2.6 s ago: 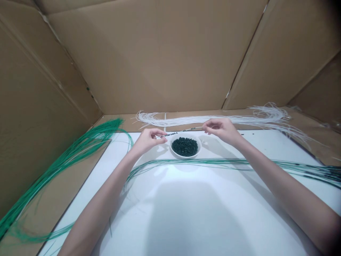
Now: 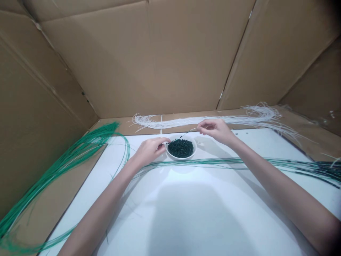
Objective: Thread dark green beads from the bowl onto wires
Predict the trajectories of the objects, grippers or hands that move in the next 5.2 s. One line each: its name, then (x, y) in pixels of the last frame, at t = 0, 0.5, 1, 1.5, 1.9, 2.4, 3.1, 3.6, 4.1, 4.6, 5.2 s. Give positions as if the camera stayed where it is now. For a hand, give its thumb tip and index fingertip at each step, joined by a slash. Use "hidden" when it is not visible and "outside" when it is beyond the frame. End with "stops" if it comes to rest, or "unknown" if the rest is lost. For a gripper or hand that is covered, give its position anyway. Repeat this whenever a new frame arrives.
thin green wire with dark beads: (175, 139) (175, 141) (175, 140) (171, 143) (144, 163) (147, 161) stops
left hand: (163, 147)/(170, 144) (164, 148)/(170, 146) (163, 148)/(170, 145) (168, 144)/(170, 137) (168, 143)/(169, 145) (170, 149)/(172, 148) (173, 152)/(175, 150) stops
right hand: (198, 129)/(199, 132) (198, 129)/(198, 132) (199, 129)/(199, 132) (181, 142)/(179, 144) (181, 154)/(179, 153) (181, 148)/(179, 148) (182, 149)/(181, 146) (182, 148)/(181, 147) (181, 149)/(181, 148) (179, 151)/(178, 151) (179, 151)/(178, 151)

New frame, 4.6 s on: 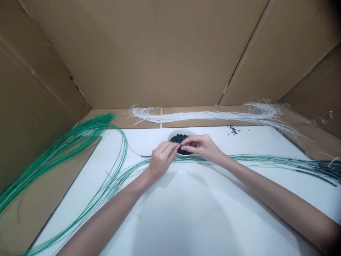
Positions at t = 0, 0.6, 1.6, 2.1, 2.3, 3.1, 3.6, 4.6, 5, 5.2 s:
left hand: (176, 150)/(179, 147) (176, 150)/(180, 147) (176, 151)/(181, 146) (177, 150)/(180, 139) (177, 150)/(178, 140) (182, 147)/(183, 145) (179, 143)/(180, 143) stops
right hand: (183, 148)/(181, 147) (182, 148)/(181, 147) (182, 147)/(181, 148) (182, 147)/(181, 146) (184, 146)/(181, 147) (194, 143)/(190, 145) (192, 142)/(189, 141) (189, 141)/(185, 142) (193, 136)/(190, 138) (193, 135)/(190, 137)

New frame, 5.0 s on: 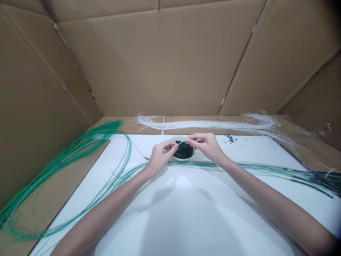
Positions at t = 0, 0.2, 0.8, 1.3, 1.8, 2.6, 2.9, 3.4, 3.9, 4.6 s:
thin green wire with dark beads: (148, 159) (147, 159) (161, 154) (161, 153) (161, 154) (146, 158) (146, 159) (145, 159) (146, 156) (149, 155)
right hand: (188, 141)/(185, 143) (188, 141)/(185, 143) (188, 140)/(186, 144) (190, 138)/(189, 142) (189, 139)/(188, 144) (180, 148)/(175, 144) (180, 149)/(175, 144) (178, 153)/(172, 146) (181, 156)/(172, 145) (183, 148)/(181, 149)

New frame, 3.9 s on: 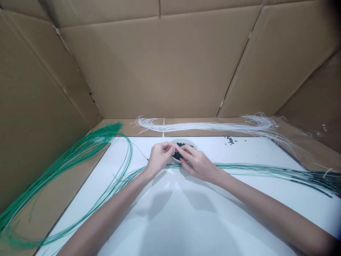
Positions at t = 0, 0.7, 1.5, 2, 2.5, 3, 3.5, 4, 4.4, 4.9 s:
thin green wire with dark beads: (148, 159) (152, 158) (162, 157) (162, 150) (165, 115) (178, 116) (174, 119) (177, 124) (176, 125) (171, 123)
left hand: (176, 147)/(178, 149) (183, 151)/(182, 153) (169, 141)/(175, 145) (154, 154)/(157, 154) (148, 108)/(146, 111) (176, 105)/(175, 106) (170, 111)/(166, 108) (170, 107)/(167, 105) (169, 109)/(166, 109) (158, 107)/(155, 107)
right hand: (184, 159)/(174, 148) (186, 150)/(184, 152) (189, 145)/(190, 147) (196, 135)/(196, 138) (199, 132)/(196, 133) (185, 120)/(180, 123) (176, 127)/(173, 129) (181, 139)/(177, 139) (178, 131)/(174, 133) (183, 142)/(181, 144)

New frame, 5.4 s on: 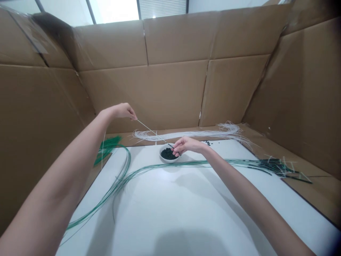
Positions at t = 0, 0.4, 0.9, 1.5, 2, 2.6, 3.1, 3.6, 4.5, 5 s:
thin green wire with dark beads: (158, 135) (158, 140) (168, 142) (167, 143) (166, 142) (166, 142) (167, 144) (168, 145) (174, 144) (184, 164)
left hand: (135, 119)/(132, 120) (143, 134)/(144, 132) (166, 144)/(166, 144) (165, 141)/(165, 142) (163, 140)/(163, 141) (161, 138)/(160, 140) (163, 142)/(164, 144) (164, 143)/(166, 144) (132, 139)/(131, 141) (133, 161)/(129, 167)
right hand: (176, 152)/(172, 152) (173, 154)/(170, 151) (174, 150)/(171, 148) (171, 150)/(168, 147) (167, 146)/(167, 148) (173, 151)/(171, 149) (173, 154)/(170, 147) (171, 150)/(170, 150) (221, 152)/(220, 151) (276, 162)/(271, 161)

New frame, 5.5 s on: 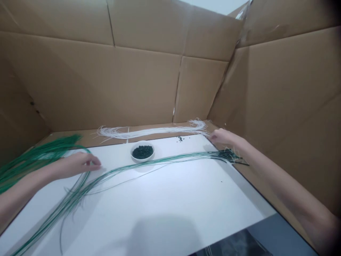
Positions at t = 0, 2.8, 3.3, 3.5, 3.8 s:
white wire strand: hidden (117, 128) (99, 118) (100, 113) (87, 129)
right hand: (212, 143)/(209, 142) (119, 130)/(117, 132) (102, 121)/(103, 123) (102, 118)/(102, 121) (94, 132)/(93, 133)

